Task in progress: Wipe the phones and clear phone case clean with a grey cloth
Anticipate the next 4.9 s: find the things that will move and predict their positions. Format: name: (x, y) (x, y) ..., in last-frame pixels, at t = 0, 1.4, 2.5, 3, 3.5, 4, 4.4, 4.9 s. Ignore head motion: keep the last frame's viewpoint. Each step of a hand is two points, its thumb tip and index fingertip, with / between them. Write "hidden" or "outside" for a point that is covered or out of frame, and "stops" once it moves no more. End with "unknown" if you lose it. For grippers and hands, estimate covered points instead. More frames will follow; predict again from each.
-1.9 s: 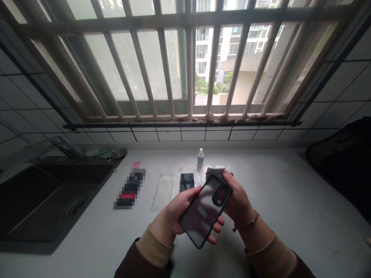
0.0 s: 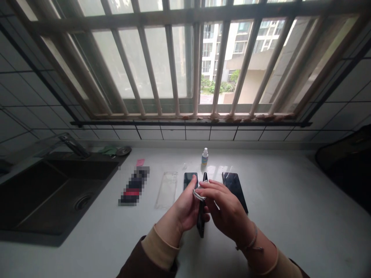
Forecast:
black-rimmed translucent phone case: (202, 207) (183, 185) (194, 185) (208, 212) (197, 188) (196, 189) (203, 201) (187, 185)
grey cloth: (199, 194) (201, 210) (218, 183) (209, 177) (194, 202) (203, 214) (207, 176) (193, 209)
left hand: (197, 177)/(213, 192) (175, 167)/(191, 172) (183, 170)/(199, 170) (204, 183)/(221, 197) (188, 172)/(207, 183) (188, 172)/(206, 180) (199, 177)/(214, 182) (176, 170)/(193, 172)
right hand: (209, 201)/(198, 195) (213, 213)/(202, 213) (227, 176)/(219, 177) (215, 183)/(208, 176) (202, 208)/(189, 206) (209, 201)/(202, 203) (215, 184)/(207, 176) (200, 215)/(189, 214)

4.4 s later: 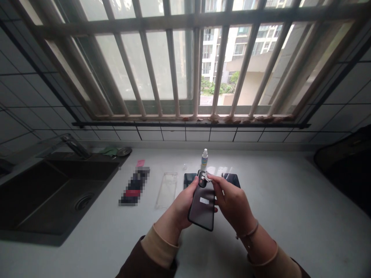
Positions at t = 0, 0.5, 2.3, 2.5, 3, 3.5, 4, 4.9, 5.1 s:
black-rimmed translucent phone case: (203, 202) (187, 185) (205, 184) (210, 185) (210, 186) (211, 189) stops
grey cloth: (206, 177) (192, 209) (211, 196) (214, 195) (213, 198) (211, 190) (211, 190) (208, 191) (207, 187)
left hand: (199, 177)/(213, 182) (177, 171)/(193, 172) (203, 182)/(197, 175) (203, 189)/(202, 184) (209, 210)/(206, 205) (206, 182)/(203, 176) (209, 187)/(209, 188) (207, 186)/(205, 179) (206, 186)/(206, 189)
right hand: (214, 184)/(207, 177) (200, 215)/(189, 213) (212, 184)/(209, 189) (216, 184)/(214, 190) (216, 186)/(214, 192) (213, 180)/(209, 186) (212, 181)/(208, 185) (212, 183)/(210, 184) (211, 183)/(210, 174)

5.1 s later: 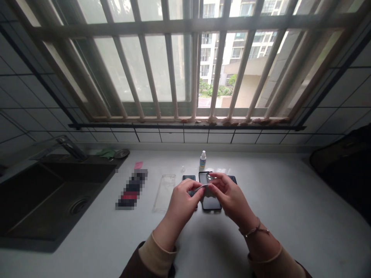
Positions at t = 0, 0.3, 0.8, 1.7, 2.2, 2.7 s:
grey cloth: (205, 190) (208, 187) (232, 179) (235, 179) (234, 176) (236, 174)
black smartphone: (232, 181) (232, 181) (233, 197) (236, 200) (225, 204) (216, 201)
left hand: (204, 188)/(204, 191) (205, 187)/(203, 182) (229, 223)/(231, 206) (227, 212)/(234, 211) (212, 188)/(222, 190) (204, 184)/(228, 195)
right hand: (209, 186)/(208, 176) (211, 185)/(209, 188) (234, 174)/(233, 178) (240, 174)/(238, 175) (232, 173)/(229, 178) (240, 169)/(237, 172)

